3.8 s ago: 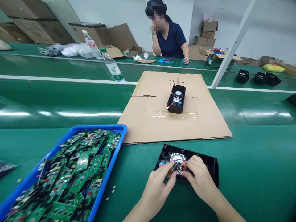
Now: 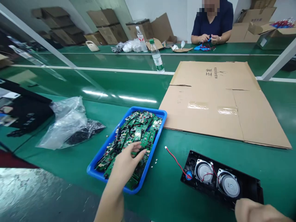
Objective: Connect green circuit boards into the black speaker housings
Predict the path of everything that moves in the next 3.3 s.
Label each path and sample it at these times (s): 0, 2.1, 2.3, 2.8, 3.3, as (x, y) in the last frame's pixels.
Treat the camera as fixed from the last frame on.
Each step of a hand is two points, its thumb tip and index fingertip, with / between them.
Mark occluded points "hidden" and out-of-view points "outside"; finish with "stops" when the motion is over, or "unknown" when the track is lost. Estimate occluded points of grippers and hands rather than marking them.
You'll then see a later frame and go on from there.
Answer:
green circuit board: hidden (158, 159) (161, 158) (168, 168) (185, 165)
left hand: (147, 148)/(142, 147) (160, 151)/(158, 156) (163, 155)/(159, 153) (176, 172)/(173, 158) (176, 167)/(180, 161)

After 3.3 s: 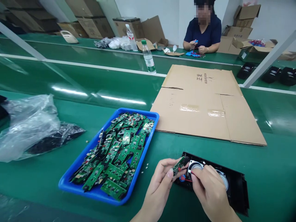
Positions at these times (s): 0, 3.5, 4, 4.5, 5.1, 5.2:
green circuit board: (179, 166) (170, 189) (170, 198) (167, 193) (184, 193) (185, 191)
left hand: (170, 169)/(174, 163) (172, 196)/(172, 177) (171, 205)/(174, 189) (172, 203)/(169, 186) (190, 198)/(183, 185) (192, 196)/(183, 183)

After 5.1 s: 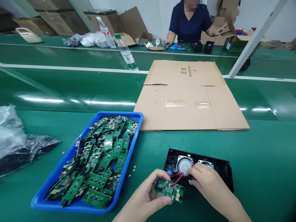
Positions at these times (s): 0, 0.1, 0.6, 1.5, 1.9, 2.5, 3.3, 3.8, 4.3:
green circuit board: (168, 190) (168, 188) (174, 178) (181, 179) (181, 178) (182, 181) (176, 174) (181, 176) (181, 176)
left hand: (173, 194)/(168, 183) (174, 192)/(169, 181) (178, 180)/(175, 173) (182, 181)/(188, 170) (181, 180)/(192, 175) (181, 183)/(194, 181) (180, 176)/(180, 169) (182, 179)/(184, 171) (182, 180)/(187, 173)
right hand: (195, 179)/(189, 178) (197, 181)/(189, 180) (200, 169)/(196, 170) (191, 175)/(189, 184) (190, 172)/(187, 175) (191, 171)/(183, 174) (203, 168)/(202, 169) (192, 173)/(187, 177) (192, 176)/(187, 180)

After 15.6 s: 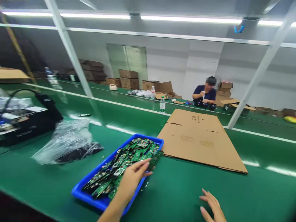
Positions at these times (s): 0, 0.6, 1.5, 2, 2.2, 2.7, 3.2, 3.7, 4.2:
green circuit board: (155, 160) (192, 175) (180, 161) (181, 153) (182, 154) (183, 155) (183, 156) (186, 157) (187, 157)
flattened cardboard sheet: (199, 136) (199, 136) (199, 136) (199, 136) (190, 135) (191, 136) (192, 137) (196, 138) (195, 138)
left hand: (150, 162)/(151, 161) (189, 174)/(188, 175) (184, 166)/(182, 164) (184, 157)/(182, 157) (184, 157)/(183, 158) (186, 156)/(184, 158) (186, 156)/(184, 157) (189, 159)/(187, 158) (188, 159)/(188, 159)
right hand: (196, 203)/(193, 195) (196, 174)/(195, 171) (193, 177)/(190, 177) unknown

